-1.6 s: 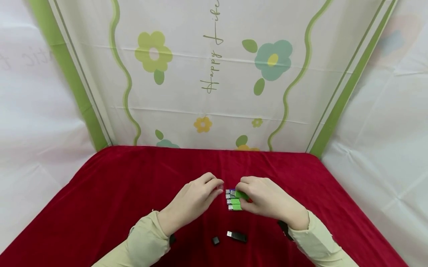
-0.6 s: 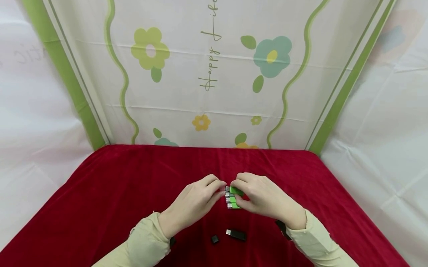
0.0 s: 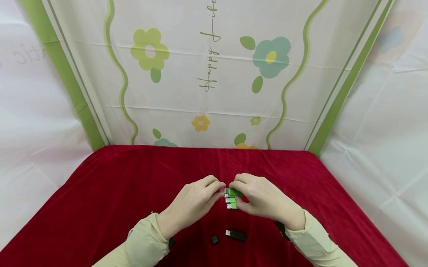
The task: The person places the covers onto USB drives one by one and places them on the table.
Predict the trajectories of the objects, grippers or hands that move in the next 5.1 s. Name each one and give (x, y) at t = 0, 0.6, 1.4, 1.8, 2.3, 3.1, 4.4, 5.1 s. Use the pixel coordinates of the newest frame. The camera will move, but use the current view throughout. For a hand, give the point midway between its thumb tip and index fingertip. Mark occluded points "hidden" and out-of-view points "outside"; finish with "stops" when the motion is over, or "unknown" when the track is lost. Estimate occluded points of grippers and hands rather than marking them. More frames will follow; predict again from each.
green USB drive: (234, 192) (233, 192) (230, 191) (229, 190) (230, 191) (237, 196) (236, 210) hidden
clear USB cap: (223, 190) (224, 192) (223, 190) (223, 189) (223, 191) (231, 196) (230, 211) (230, 211)
left hand: (224, 194) (224, 196) (222, 195) (221, 195) (221, 196) (219, 195) (214, 203) (213, 206)
right hand: (235, 196) (235, 196) (232, 195) (233, 192) (232, 196) (243, 200) (242, 212) (235, 231)

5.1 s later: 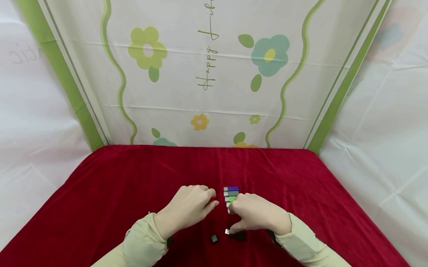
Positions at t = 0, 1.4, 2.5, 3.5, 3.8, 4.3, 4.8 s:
black USB drive: (236, 235) (235, 231) (246, 202) stops
left hand: (212, 205) (211, 211) (215, 239) (214, 246) (213, 248) (214, 249) (214, 245)
right hand: (235, 230) (240, 235) (250, 207) stops

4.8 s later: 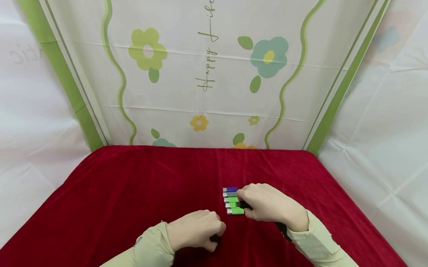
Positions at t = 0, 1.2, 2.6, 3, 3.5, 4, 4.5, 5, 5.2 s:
black USB drive: (243, 205) (239, 193) (234, 192) (234, 193) (233, 194) (232, 194) stops
black USB cap: (215, 238) (219, 187) (222, 192) stops
left hand: (213, 245) (219, 191) (222, 197) (222, 197) (223, 198) (222, 198) stops
right hand: (248, 209) (241, 199) (234, 196) (234, 197) (234, 198) (233, 198) (231, 197) (231, 195) (232, 193)

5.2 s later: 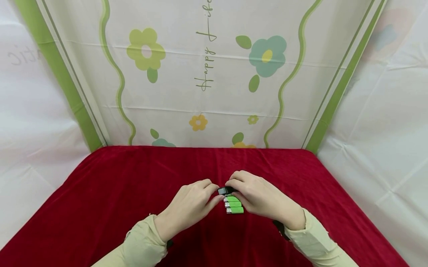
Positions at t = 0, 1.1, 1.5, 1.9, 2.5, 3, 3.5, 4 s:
black USB drive: (230, 190) (229, 190) (229, 191) (229, 192) (229, 194) (234, 205) (233, 215) (233, 215)
black USB cap: (221, 191) (221, 191) (221, 192) (221, 192) (222, 194) (227, 206) (228, 216) (228, 215)
left hand: (219, 198) (218, 198) (218, 199) (218, 199) (218, 201) (211, 209) (209, 211) (210, 212)
right hand: (231, 192) (230, 193) (231, 194) (231, 194) (230, 197) (239, 209) (242, 217) (241, 219)

